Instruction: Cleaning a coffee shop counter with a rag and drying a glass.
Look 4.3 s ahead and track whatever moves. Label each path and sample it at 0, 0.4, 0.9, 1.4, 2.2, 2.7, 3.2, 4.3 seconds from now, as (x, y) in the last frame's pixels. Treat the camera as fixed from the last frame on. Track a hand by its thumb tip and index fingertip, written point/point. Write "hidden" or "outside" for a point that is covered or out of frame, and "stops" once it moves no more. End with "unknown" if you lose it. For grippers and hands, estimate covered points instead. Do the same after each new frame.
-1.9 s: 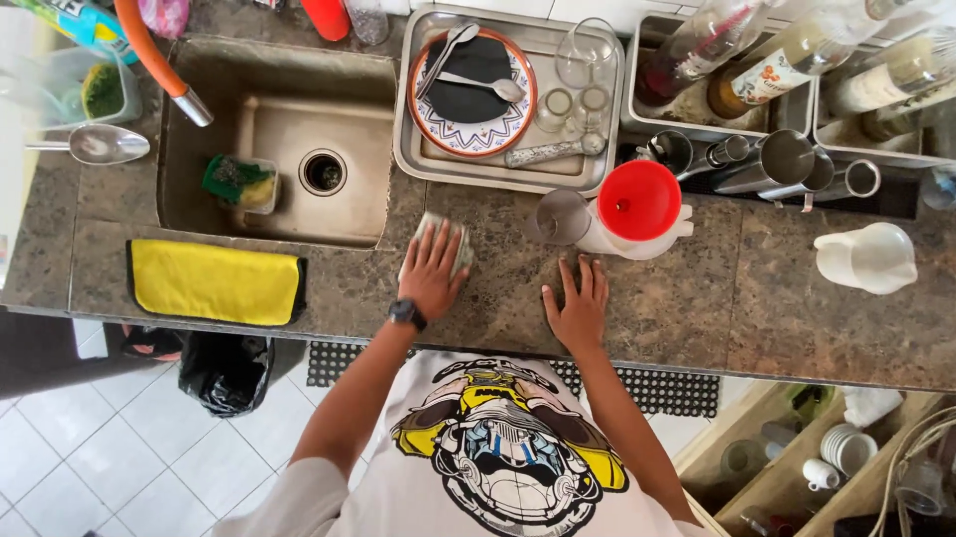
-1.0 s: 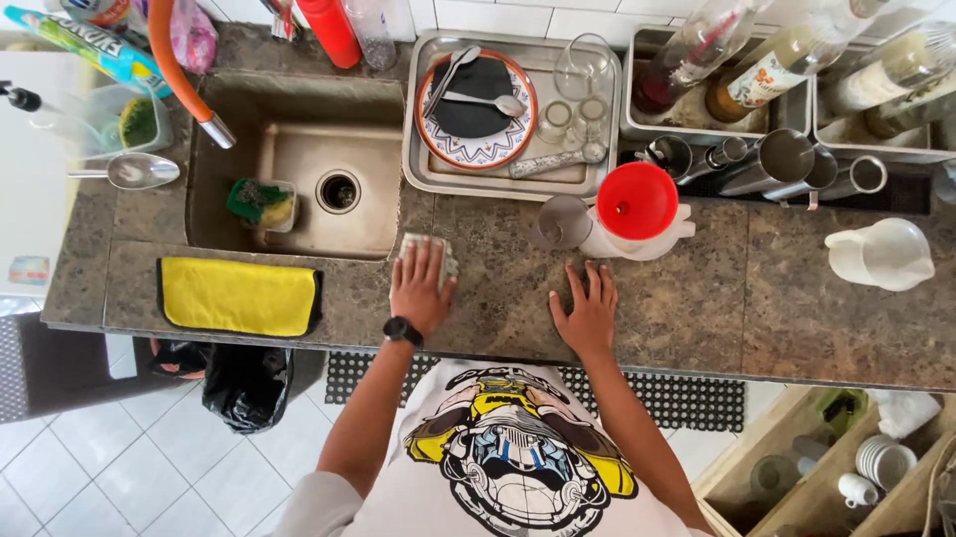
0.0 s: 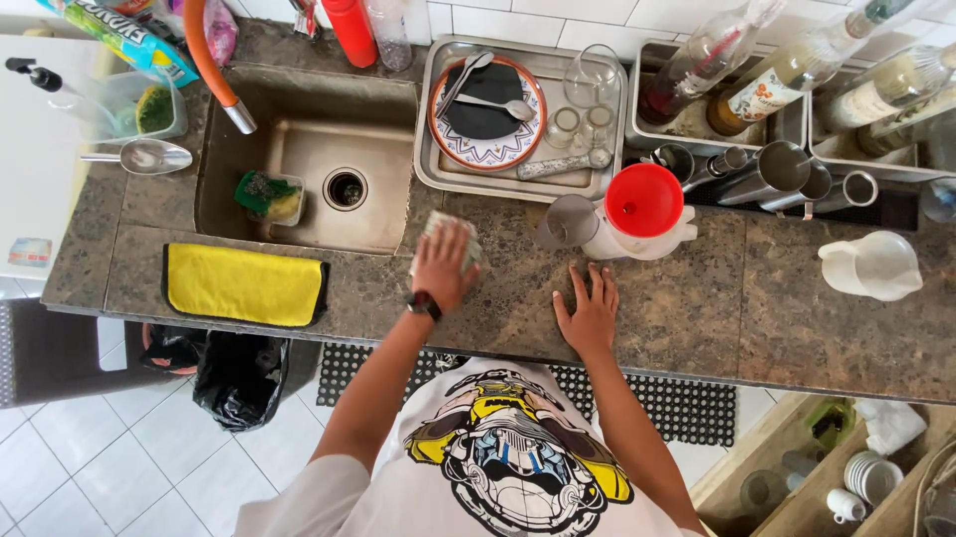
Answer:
grey checked rag: (450, 242) (466, 217) (442, 215) (464, 226) (513, 297) (455, 284) (626, 313) (583, 317)
left hand: (478, 262)/(464, 226) (492, 240)/(485, 202) (470, 234)/(457, 198) (486, 254)/(484, 218) (437, 296)/(427, 266) (416, 295)/(411, 266) (418, 297)/(413, 268) (426, 303)/(418, 276)
right hand: (555, 293)/(570, 266) (556, 291)/(571, 264) (554, 292)/(569, 265) (553, 293)/(568, 268) (491, 318)/(511, 281) (429, 314)/(444, 273) (597, 318)/(615, 294) (571, 328)/(586, 300)

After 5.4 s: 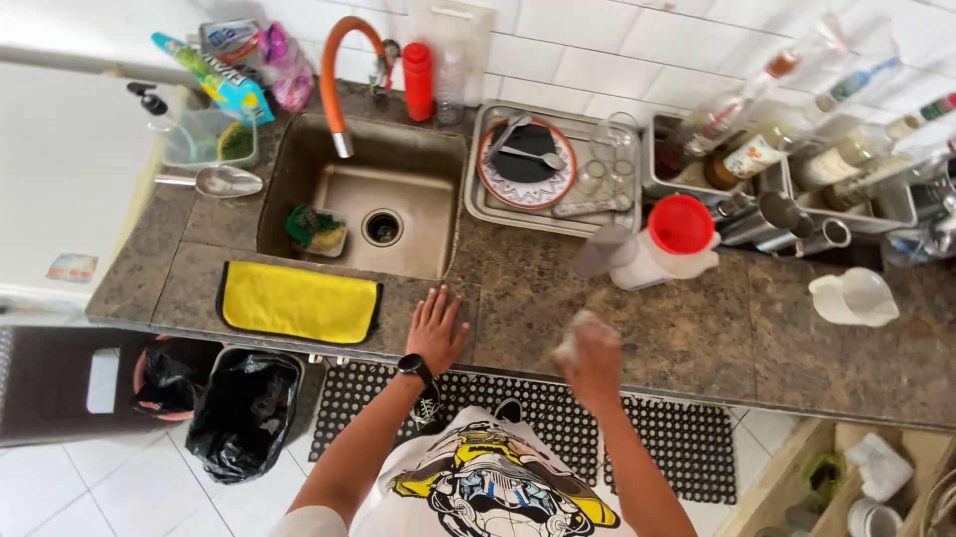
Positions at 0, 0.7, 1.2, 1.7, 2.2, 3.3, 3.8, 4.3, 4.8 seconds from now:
grey checked rag: (584, 339) (521, 329) (506, 332) (512, 332) (495, 328) (491, 347) (505, 316) stops
right hand: (554, 352)/(572, 320) (498, 348)/(508, 312) (487, 353)/(491, 318) (491, 355)/(496, 319) (475, 355)/(474, 318) (479, 368)/(469, 337) (486, 336)/(484, 304) stops

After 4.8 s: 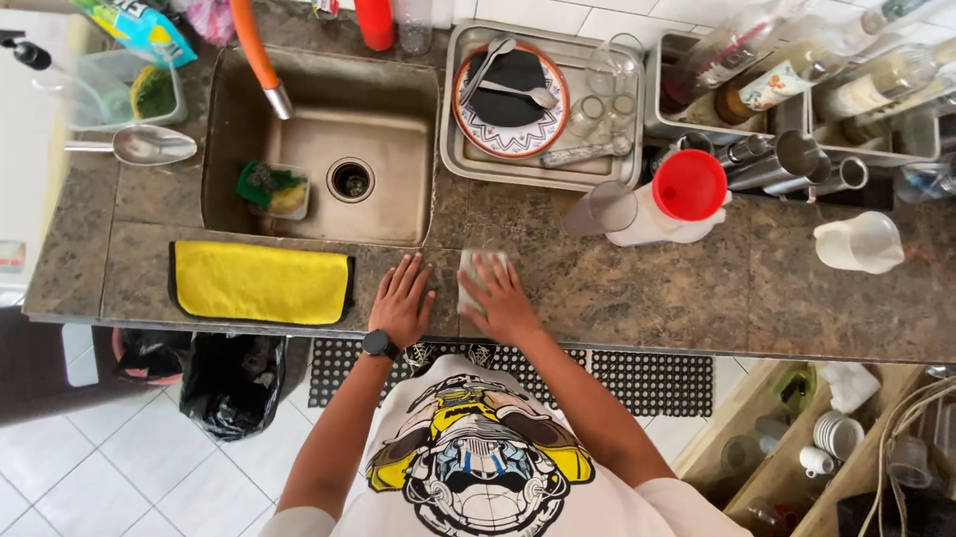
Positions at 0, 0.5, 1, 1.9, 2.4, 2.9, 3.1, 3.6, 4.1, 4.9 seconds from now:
grey checked rag: (480, 279) (471, 280) (448, 254) (487, 298) (535, 300) (632, 298) (574, 306) (541, 301) (542, 303) (530, 306)
translucent tumbler glass: (602, 210) (602, 210) (602, 210) (602, 210) (602, 210) (571, 226) (551, 271) (502, 264) (511, 261) (506, 285)
left hand: (432, 292)/(431, 265) (432, 294)/(432, 267) (432, 297)/(430, 270) (436, 295)/(434, 268) (568, 261)/(552, 209) (598, 252)/(568, 202) (567, 298)/(546, 247) (526, 281)/(489, 246) (534, 278)/(505, 243) (521, 294)/(499, 244)
right hand: (463, 304)/(460, 270) (454, 302)/(449, 267) (434, 270)/(432, 232) (473, 323)/(477, 280) (507, 319)/(523, 281) (622, 303)/(630, 291) (603, 284)/(594, 274) (546, 283)/(556, 273) (550, 288)/(549, 263) (535, 291)/(536, 249)

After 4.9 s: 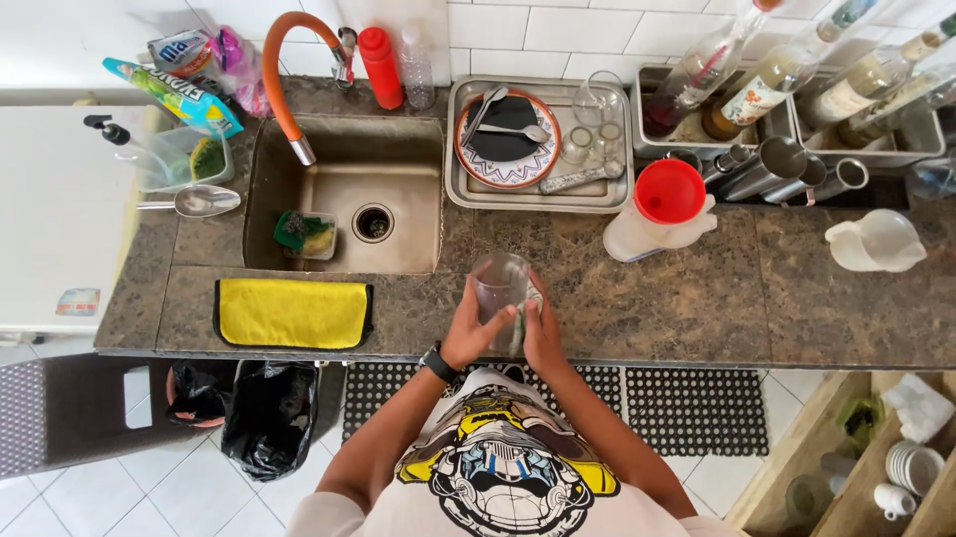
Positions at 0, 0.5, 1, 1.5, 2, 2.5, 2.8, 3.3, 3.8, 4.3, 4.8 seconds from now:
grey checked rag: (526, 313) (515, 340) (520, 303) (525, 290) (512, 301) (494, 311) (519, 303) (515, 307) (507, 313) (515, 313) (515, 306)
translucent tumbler glass: (502, 295) (494, 294) (494, 279) (509, 279) (493, 272) (475, 267) (498, 286) (492, 290) (476, 282) (496, 292) (492, 293)
left hand: (514, 301)/(493, 258) (506, 310)/(487, 262) (505, 290)/(483, 254) (490, 276)/(493, 247) (508, 294)/(484, 252) (473, 270)/(473, 251) (490, 281)/(489, 259) (482, 289)/(485, 270) (475, 287)/(471, 262) (487, 292)/(482, 261) (484, 298)/(481, 269)
right hand: (528, 298)/(529, 261) (510, 289)/(510, 296) (511, 303)/(535, 259) (527, 292)/(536, 258) (518, 289)/(513, 259) (475, 321)/(503, 258) (518, 291)/(512, 263) (514, 301)/(504, 291) (505, 304)/(498, 293) (535, 290)/(509, 262) (521, 295)/(512, 266)

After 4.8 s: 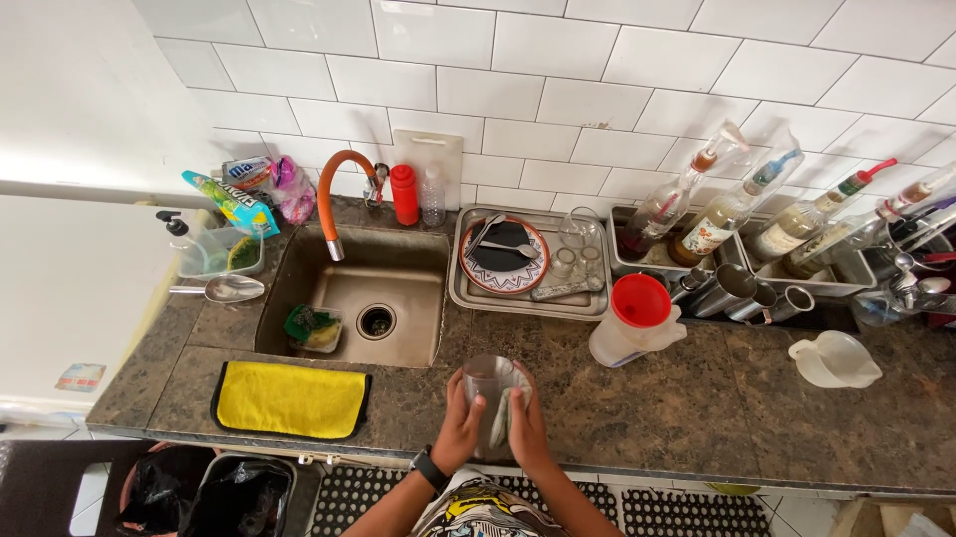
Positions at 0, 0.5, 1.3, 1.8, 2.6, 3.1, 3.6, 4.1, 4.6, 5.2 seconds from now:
grey checked rag: (509, 406) (511, 402) (510, 411) (512, 407) (496, 432) (497, 435) (504, 436) (504, 426) (503, 423) (498, 413)
left hand: (481, 396)/(479, 369) (490, 395)/(491, 374) (480, 390)/(488, 373) (480, 385)/(484, 371) (497, 405)/(479, 357) (490, 394)/(472, 351) (504, 421)/(484, 371) (503, 409)/(484, 371) (492, 404)/(481, 371) (476, 394)/(474, 371)
right hand: (515, 393)/(508, 368) (530, 389)/(512, 367) (528, 393)/(506, 374) (529, 388)/(514, 370) (517, 397)/(490, 388) (511, 397)/(482, 403) (518, 385)/(488, 394) (519, 400)/(507, 376) (519, 404)/(500, 389) (495, 408)/(504, 374)

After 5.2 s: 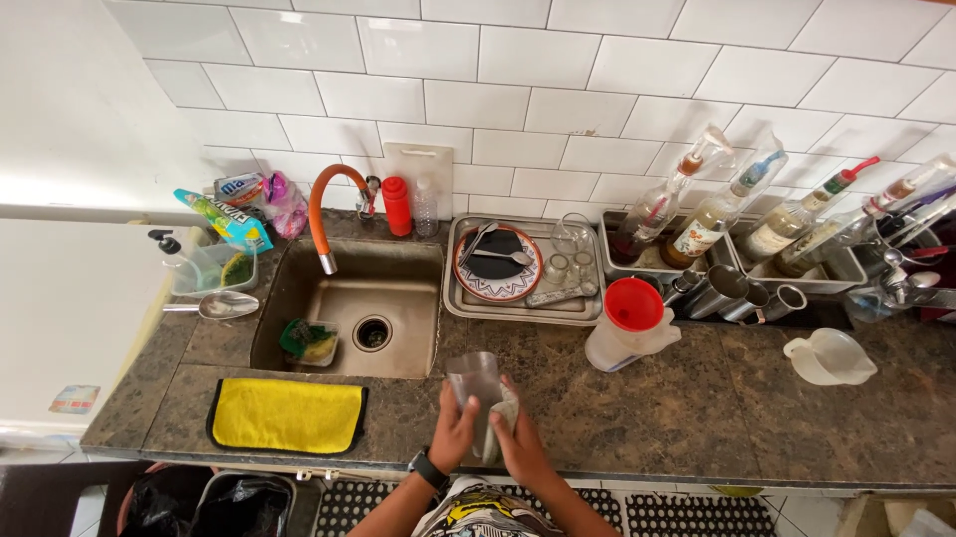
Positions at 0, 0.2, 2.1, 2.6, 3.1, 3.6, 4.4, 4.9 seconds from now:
grey checked rag: (497, 419) (512, 422) (473, 410) (475, 414) (478, 417) (496, 425) (486, 435) (496, 420)
translucent tumbler glass: (475, 389) (493, 398) (454, 385) (455, 385) (459, 389) (473, 395) stops
left hand: (475, 400)/(473, 377) (492, 406)/(489, 378) (487, 410)/(458, 368) (486, 412)/(457, 371) (492, 413)/(462, 371) (498, 422)/(470, 377) (479, 394)/(459, 382) (455, 379)/(453, 361)
right hand: (494, 414)/(502, 380) (526, 398)/(500, 391) unknown

